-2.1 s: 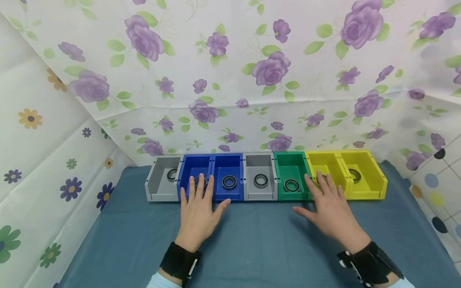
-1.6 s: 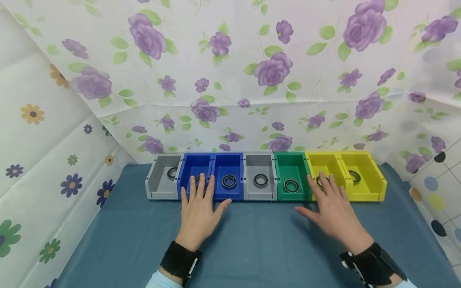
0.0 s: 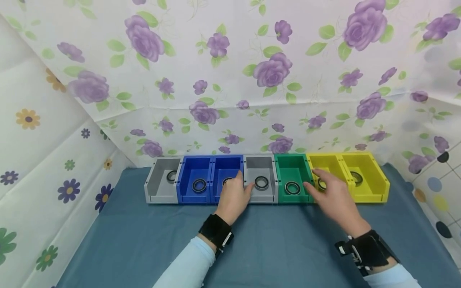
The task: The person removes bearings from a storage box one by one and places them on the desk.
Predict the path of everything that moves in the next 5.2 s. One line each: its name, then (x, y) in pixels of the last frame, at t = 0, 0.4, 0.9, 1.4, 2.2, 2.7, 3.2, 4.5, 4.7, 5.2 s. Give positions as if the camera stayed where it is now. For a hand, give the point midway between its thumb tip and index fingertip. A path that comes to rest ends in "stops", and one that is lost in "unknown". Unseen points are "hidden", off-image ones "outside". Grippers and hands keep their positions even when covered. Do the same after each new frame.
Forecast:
black and silver ring bearing: (356, 178) (356, 178) (356, 178) (356, 178) (355, 179) (355, 180) (357, 180) (355, 206) (353, 209) (354, 215)
right hand: (304, 176) (328, 160) (348, 156) (345, 166) unknown

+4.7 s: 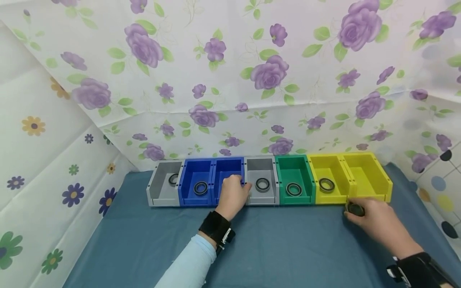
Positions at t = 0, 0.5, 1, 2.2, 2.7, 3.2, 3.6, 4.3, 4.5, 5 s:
right hand: (338, 209) (339, 215) (339, 216) (315, 180) (314, 179) (314, 181) (315, 184) (316, 187) (316, 187) (318, 181)

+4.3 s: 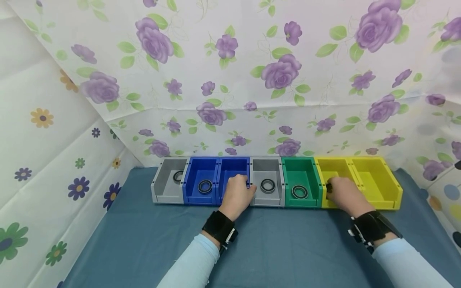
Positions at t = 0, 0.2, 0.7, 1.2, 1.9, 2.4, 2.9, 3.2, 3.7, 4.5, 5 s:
black and silver ring bearing: (330, 188) (330, 188) (336, 183) (345, 184) (345, 209) (341, 219) (340, 221) stops
right hand: (323, 190) (322, 190) (325, 184) (333, 182) (332, 207) (327, 220) (328, 222) (328, 222) (323, 211) (296, 173) (290, 177)

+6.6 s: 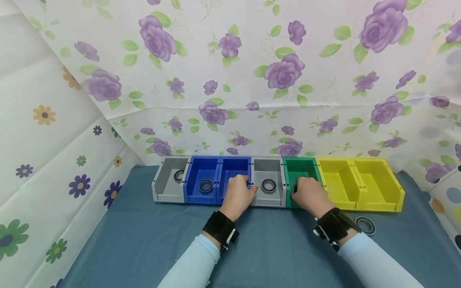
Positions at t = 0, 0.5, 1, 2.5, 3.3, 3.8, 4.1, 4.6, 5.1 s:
black and silver ring bearing: (296, 188) (296, 189) (296, 190) (302, 180) (318, 181) (322, 200) (322, 211) (317, 221) (317, 222)
right hand: (291, 192) (293, 192) (291, 192) (293, 179) (308, 180) (311, 198) (310, 208) (307, 219) (307, 221)

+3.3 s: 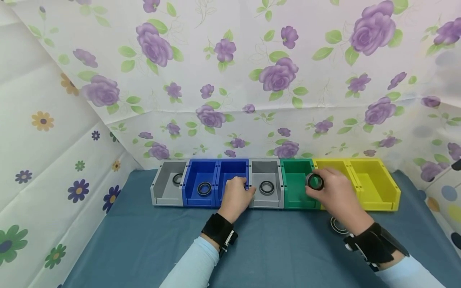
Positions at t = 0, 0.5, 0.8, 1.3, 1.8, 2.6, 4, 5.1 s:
black and silver ring bearing: (315, 182) (319, 200) (319, 211) (315, 221) (314, 222) stops
right hand: (305, 181) (308, 199) (308, 208) (305, 220) (305, 222) (305, 223) (313, 183) (313, 182)

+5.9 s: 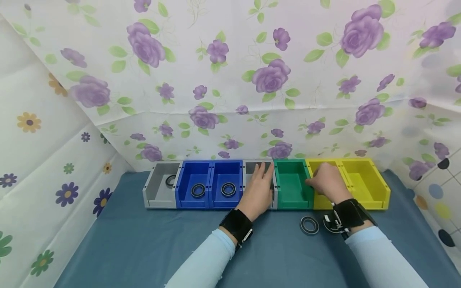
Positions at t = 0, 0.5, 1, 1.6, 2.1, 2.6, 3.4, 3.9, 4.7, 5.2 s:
black and silver ring bearing: hidden hidden hidden hidden (266, 187) (276, 203) (286, 225) stops
left hand: (267, 175) (267, 185) (264, 189) (262, 188) (267, 184) (276, 201) (285, 221) (285, 225) (285, 223) (273, 193)

